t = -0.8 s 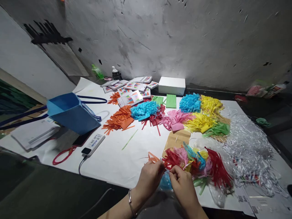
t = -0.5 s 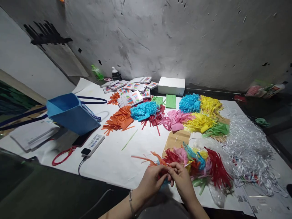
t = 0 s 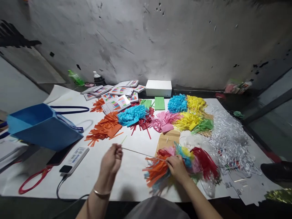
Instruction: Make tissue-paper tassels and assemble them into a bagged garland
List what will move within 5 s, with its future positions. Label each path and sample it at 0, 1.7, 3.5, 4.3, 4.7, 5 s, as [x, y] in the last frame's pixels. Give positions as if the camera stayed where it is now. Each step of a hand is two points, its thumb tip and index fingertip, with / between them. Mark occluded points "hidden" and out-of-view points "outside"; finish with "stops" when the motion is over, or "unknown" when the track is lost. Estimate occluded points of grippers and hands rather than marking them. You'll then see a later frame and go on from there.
multicolored tissue tassel bunch: [180, 163] hidden [191, 155] [191, 155] [179, 157] [148, 147]
white ribbon string: [138, 153] [109, 152] hidden [135, 156] [135, 156] [153, 181]
left hand: [116, 144]/[118, 147] [39, 145]/[39, 146] [103, 144]/[101, 143] [120, 158]/[118, 157] [174, 153]/[173, 155] [142, 138]/[143, 139]

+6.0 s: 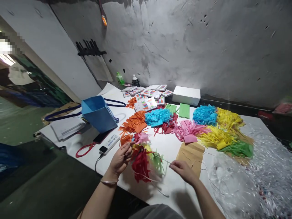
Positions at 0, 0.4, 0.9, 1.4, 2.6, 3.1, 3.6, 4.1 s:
multicolored tissue tassel bunch: [142, 157] [166, 164] [173, 170] [174, 172] [175, 188] [176, 200] [135, 152] [171, 174]
white ribbon string: [161, 179] [193, 157] [140, 165] [141, 163] [146, 165] [147, 164] [201, 171] hidden
left hand: [132, 143]/[135, 144] [157, 152]/[157, 155] [184, 180]/[185, 182] [189, 187]/[188, 192] [188, 186]/[192, 181] [187, 182]/[191, 172] [143, 137]/[145, 136] [178, 162]/[182, 161]
right hand: [170, 166]/[170, 170] [205, 156]/[202, 157] [178, 203]/[179, 213] [184, 181]/[178, 186] [190, 180]/[193, 193] [193, 177]/[197, 189] [288, 208]/outside [184, 162]/[181, 165]

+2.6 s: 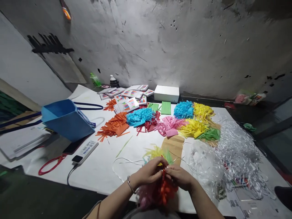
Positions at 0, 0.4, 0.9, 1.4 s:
multicolored tissue tassel bunch: [158, 181] [160, 192] [116, 156] [154, 169]
white ribbon string: [121, 163] [122, 162] [177, 159] hidden
left hand: [164, 173]/[167, 168] [164, 170]/[168, 161] [121, 138]/[124, 137] [156, 154]/[160, 154]
right hand: [165, 167]/[169, 178] [167, 164]/[171, 174] [240, 172]/[245, 183] [160, 153]/[158, 157]

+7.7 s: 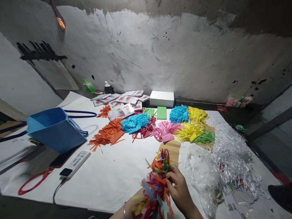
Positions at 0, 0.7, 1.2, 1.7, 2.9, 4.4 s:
multicolored tissue tassel bunch: [156, 186] [160, 169] [163, 161] stops
flat cardboard packaging box with hang tab: [244, 204] [244, 204] [261, 217] outside [234, 205] [225, 213]
right hand: [167, 180]/[162, 182] [187, 183]/[188, 170] [254, 218]/[242, 212] outside outside [243, 209]/[238, 203]

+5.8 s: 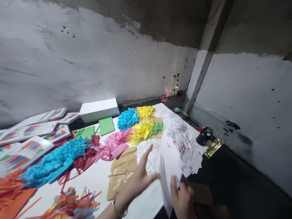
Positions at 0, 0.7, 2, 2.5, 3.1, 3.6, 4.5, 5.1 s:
flat cardboard packaging box with hang tab: [168, 176] [149, 195] [116, 197] outside outside [111, 202] [111, 201] [108, 207]
left hand: [159, 175]/[154, 151] [140, 175]/[147, 176] [109, 189]/[116, 181] [103, 210]/[109, 206] [96, 214]/[99, 210] [88, 202]/[99, 197] [83, 199]/[84, 185] [81, 206]/[83, 195]
right hand: [167, 183]/[165, 176] [158, 168]/[154, 166] [140, 178]/[142, 164] outside [120, 192]/[118, 183] [119, 191]/[119, 190] [132, 181]/[139, 172] [132, 174]/[137, 175]

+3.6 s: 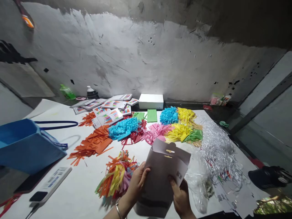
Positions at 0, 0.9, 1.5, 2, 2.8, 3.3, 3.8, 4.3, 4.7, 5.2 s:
flat cardboard packaging box with hang tab: [163, 179] [163, 178] [164, 182] [164, 183] [163, 184] [163, 187] stops
left hand: [150, 168]/[154, 168] [147, 163]/[147, 153] [148, 168]/[148, 161] [148, 168]/[148, 162] [145, 168]/[144, 173] [148, 169]/[147, 177] [139, 159]/[143, 170] [148, 170]/[150, 173] [149, 173]/[150, 177] [149, 170]/[147, 177]
right hand: [170, 175]/[167, 173] [180, 174]/[185, 169] [185, 168]/[186, 171] [183, 169]/[181, 167] [184, 173]/[186, 170] [183, 174]/[184, 173] [184, 171]/[180, 173] [180, 177]/[175, 172] [183, 173]/[175, 169] [181, 177]/[177, 168]

